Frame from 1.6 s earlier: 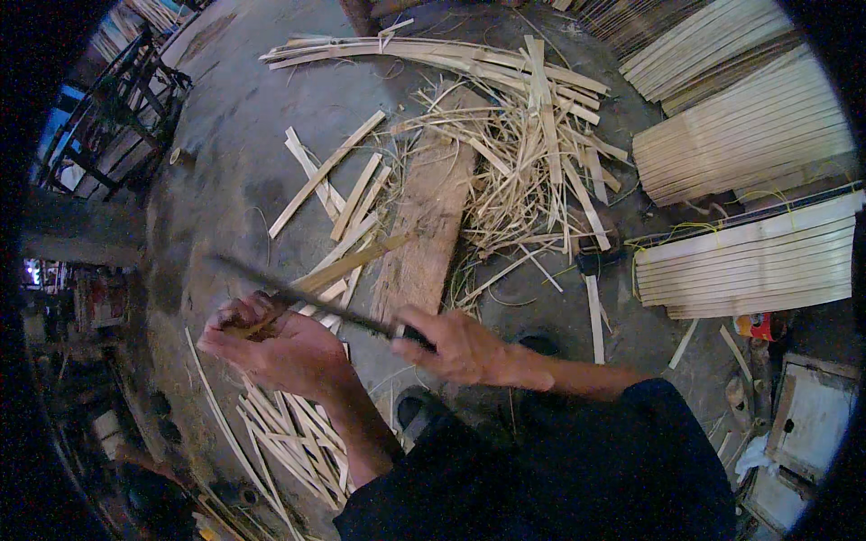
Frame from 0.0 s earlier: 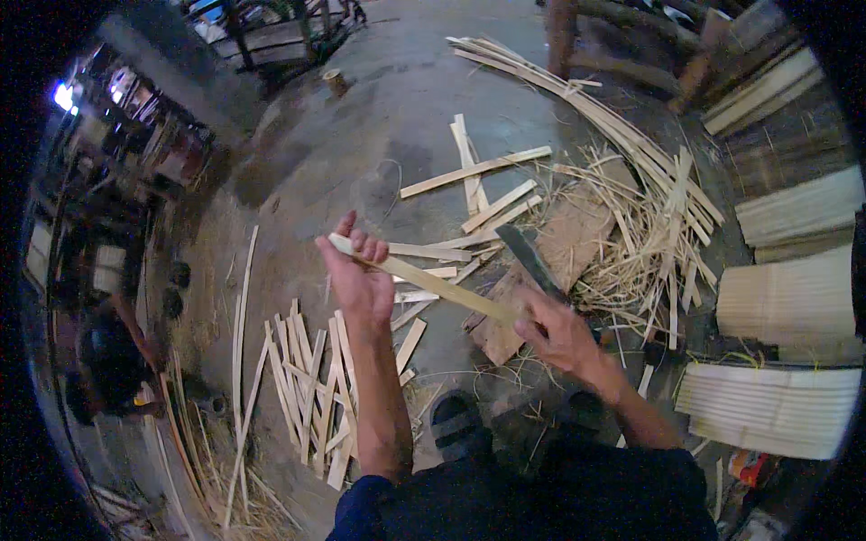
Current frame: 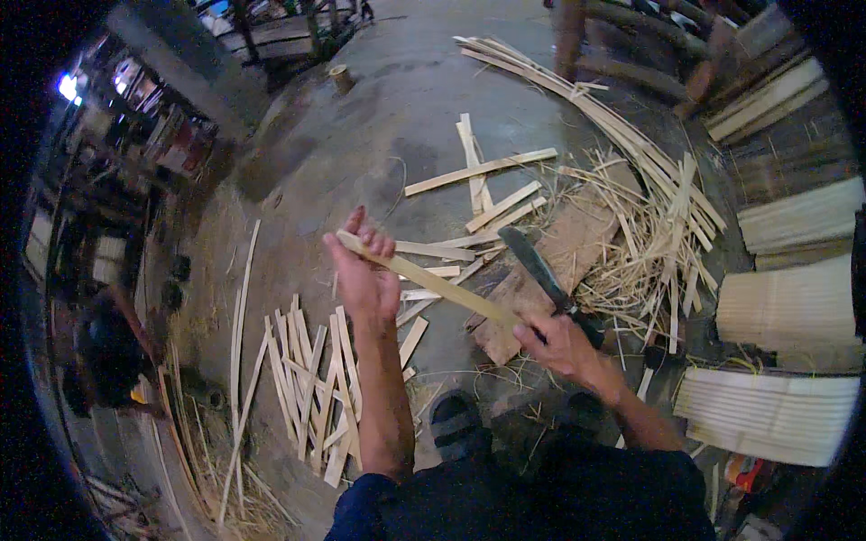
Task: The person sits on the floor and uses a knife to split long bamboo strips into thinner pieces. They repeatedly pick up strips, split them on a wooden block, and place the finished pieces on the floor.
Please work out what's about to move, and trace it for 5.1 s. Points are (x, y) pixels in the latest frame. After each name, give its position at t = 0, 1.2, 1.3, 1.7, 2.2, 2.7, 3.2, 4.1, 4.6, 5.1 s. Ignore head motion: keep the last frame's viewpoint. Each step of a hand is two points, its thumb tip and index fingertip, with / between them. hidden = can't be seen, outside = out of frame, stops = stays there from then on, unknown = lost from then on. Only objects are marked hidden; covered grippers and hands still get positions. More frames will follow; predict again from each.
machete knife with dark handle: (541, 276) (537, 269) (536, 271) (565, 271) (556, 285) (588, 292) (517, 264) (511, 293) (564, 280) (524, 273)
short flat bamboo strip: (430, 281) (346, 289) (340, 394) (324, 374) hidden hidden hidden hidden hidden hidden
short flat bamboo strip: (480, 169) (480, 169) (480, 169) (480, 169) (485, 168) (451, 156) (567, 269) (638, 279) (600, 274) (588, 272)
left hand: (321, 233)/(356, 215) (362, 308)/(370, 308) (334, 337)/(330, 331) (438, 297)/(424, 281) (429, 181)/(422, 179) (357, 152)/(318, 137) (403, 227)/(414, 219) (451, 264)/(466, 282) (433, 246)/(438, 248) (425, 250)/(429, 242)
right hand: (529, 319)/(541, 308) (552, 320)/(556, 315) (578, 313)/(586, 301) (587, 323)/(603, 303) (573, 340)/(584, 327) (573, 344)/(587, 332) (548, 347)/(552, 324) (546, 331)/(545, 320) (569, 318)/(572, 315) (542, 335)/(548, 323)

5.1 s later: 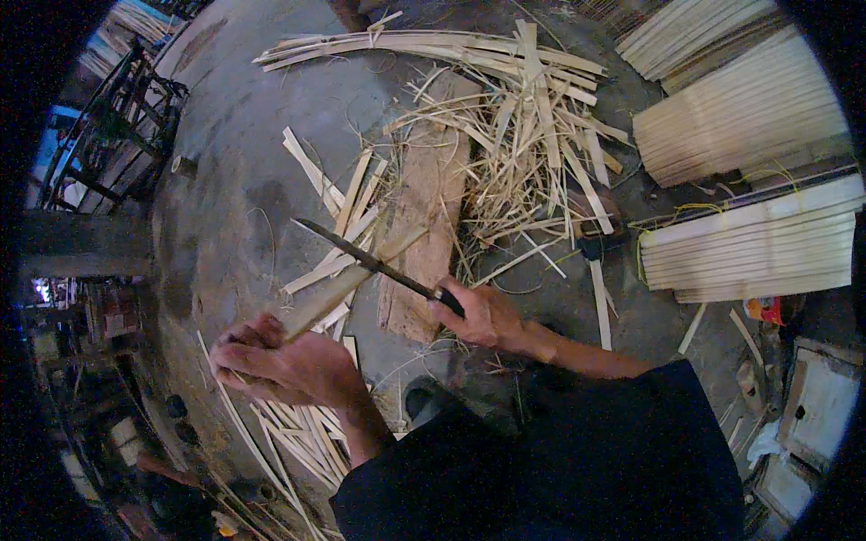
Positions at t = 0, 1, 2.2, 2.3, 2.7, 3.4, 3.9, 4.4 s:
machete knife with dark handle: (376, 265) (327, 299) (346, 286) (359, 244) (361, 320) (366, 348) (366, 282) (504, 125)
short flat bamboo strip: (345, 283) (336, 278) (359, 344) (360, 359) (351, 343) (356, 344) (352, 347) (321, 344)
left hand: (227, 347)/(233, 333) (218, 338)/(239, 333) (382, 358)/(382, 347) (384, 382)/(384, 363) (368, 358)/(381, 349) (377, 364)/(367, 339) (361, 355)/(370, 336) (347, 360)/(345, 337)
right hand: (429, 313)/(435, 294) (408, 339)/(411, 313) (419, 261)/(420, 243) (439, 221)/(442, 204) (433, 284)/(425, 261) (425, 330)/(430, 298) (428, 287)/(439, 260) (497, 164)/(510, 159)

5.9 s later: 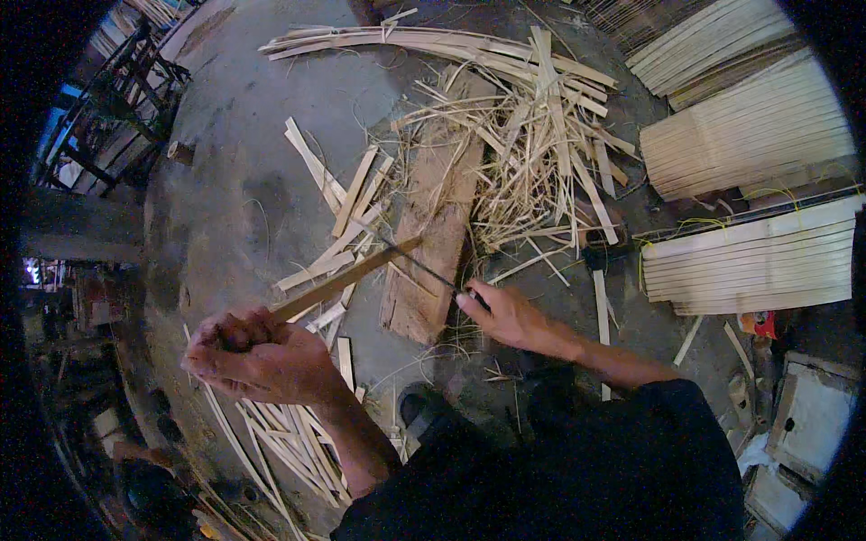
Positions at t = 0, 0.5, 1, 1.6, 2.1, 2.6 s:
machete knife with dark handle: (422, 268) (336, 287) (351, 295) (451, 234) (458, 229) (467, 242)
short flat bamboo strip: (332, 285) (318, 285) (301, 285) (245, 395) hidden hidden
short flat bamboo strip: (314, 165) (314, 165) (314, 165) (314, 165) (314, 165) (322, 135)
left hand: (190, 351)/(229, 339) (198, 361)/(218, 337) (187, 348)/(208, 325) (168, 369)/(187, 374) (329, 228)/(313, 222) (340, 179)/(320, 174)
right hand: (471, 296)/(481, 296) (413, 345)/(413, 314) (428, 321)/(437, 303) (483, 272)/(494, 269) (498, 277)/(503, 278) (497, 290)/(506, 285)

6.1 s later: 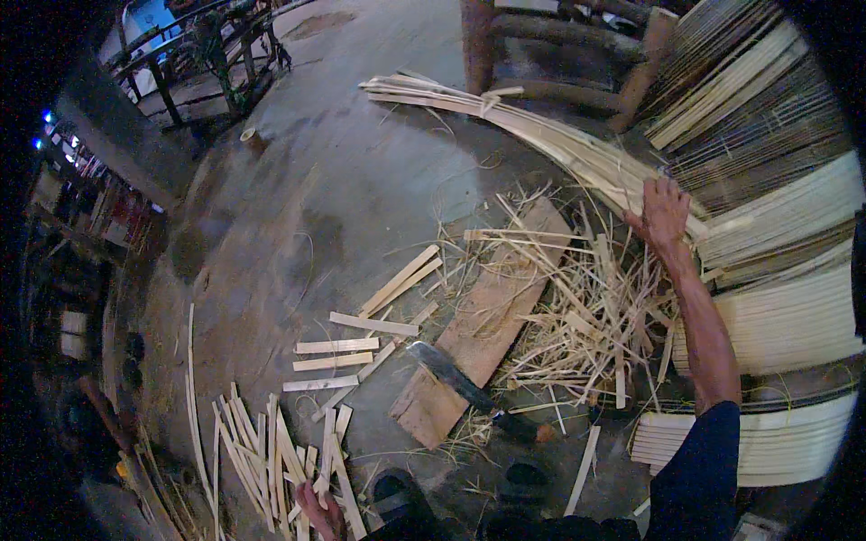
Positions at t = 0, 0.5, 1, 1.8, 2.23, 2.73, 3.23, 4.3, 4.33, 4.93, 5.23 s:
bundle of long bamboo strips: (541, 133) (552, 172) (446, 209) (397, 151) (418, 236) (414, 254) (406, 247) (420, 244) (423, 244) (421, 245) (416, 251)
thin bamboo binding strip: (489, 101) (489, 101) (489, 101) (489, 101) (489, 101) (489, 101) (450, 228) (452, 238) (459, 237) (407, 256) (657, 55)
right hand: (632, 215)/(648, 182) (690, 332)/(721, 301) (609, 432)/(672, 367) (484, 403)/(495, 379) (521, 440)/(536, 420) (472, 274)/(476, 279) (461, 243)/(460, 250) (465, 276)/(475, 278) (478, 273)/(487, 275) (472, 302)/(457, 292) (723, 186)/(710, 170)

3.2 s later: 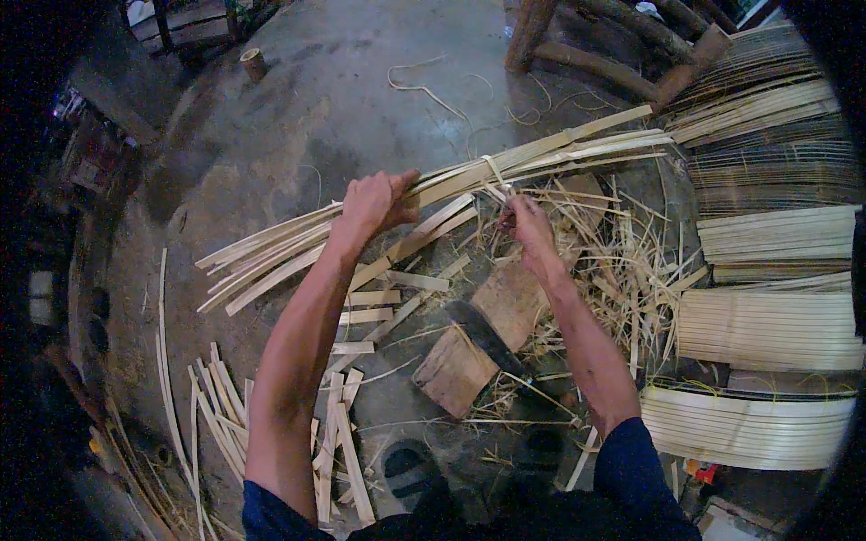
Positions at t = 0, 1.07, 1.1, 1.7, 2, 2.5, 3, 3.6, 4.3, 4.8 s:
thin bamboo binding strip: (497, 179) (502, 189) (508, 191) (469, 203) (735, 78) hidden hidden hidden hidden hidden
long flat bamboo strip: hidden hidden hidden hidden hidden hidden (436, 207) (450, 326) (472, 285) (492, 290)
short flat bamboo strip: hidden hidden hidden hidden hidden hidden hidden hidden (274, 430) (328, 430)
left hand: (413, 214)/(417, 179) (426, 198)/(433, 186) (426, 197)/(433, 185) (424, 205)/(433, 179) (415, 217)/(420, 182) (405, 212)/(407, 205) (429, 229)/(420, 213) (425, 373)/(413, 351) (279, 444)/(271, 440) (317, 455)/(305, 445)
right hand: (512, 196)/(508, 202) (514, 230)/(521, 234) (525, 229)/(532, 233) (542, 259)/(529, 246) (775, 206)/(765, 189) (585, 384)/(594, 372) (567, 410)/(581, 394) (517, 330)/(500, 306) (527, 283)/(516, 263) (420, 375)/(383, 360)

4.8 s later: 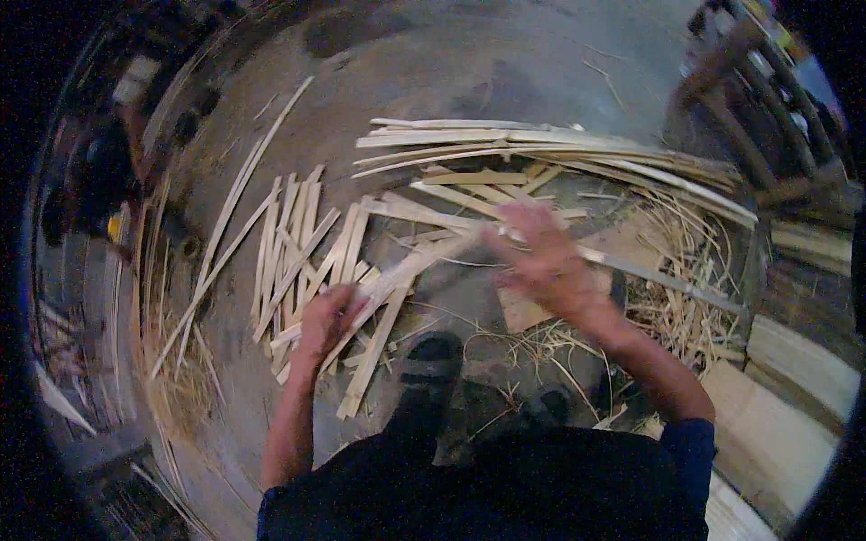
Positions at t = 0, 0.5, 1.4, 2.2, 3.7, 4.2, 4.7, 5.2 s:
long flat bamboo strip: (575, 250) (575, 250) (557, 258) (541, 277) (562, 244) (569, 257) (575, 226) (600, 169)
short flat bamboo strip: (386, 284) (586, 209) (473, 281) (427, 281) hidden hidden hidden hidden
left hand: (359, 301)/(353, 287) (403, 231)/(414, 194) (372, 283)/(370, 261) (353, 287)/(354, 282) (530, 258)/(530, 245) (543, 255)/(529, 256) (551, 242)/(542, 226) (610, 210)/(604, 191)
right hand: (511, 265)/(496, 229) (615, 283)/(623, 265) (567, 270)/(569, 250) (515, 288)/(508, 270) (600, 448)/(609, 440) (620, 407)/(639, 390) (655, 430)/(666, 419) (605, 425)/(622, 415)

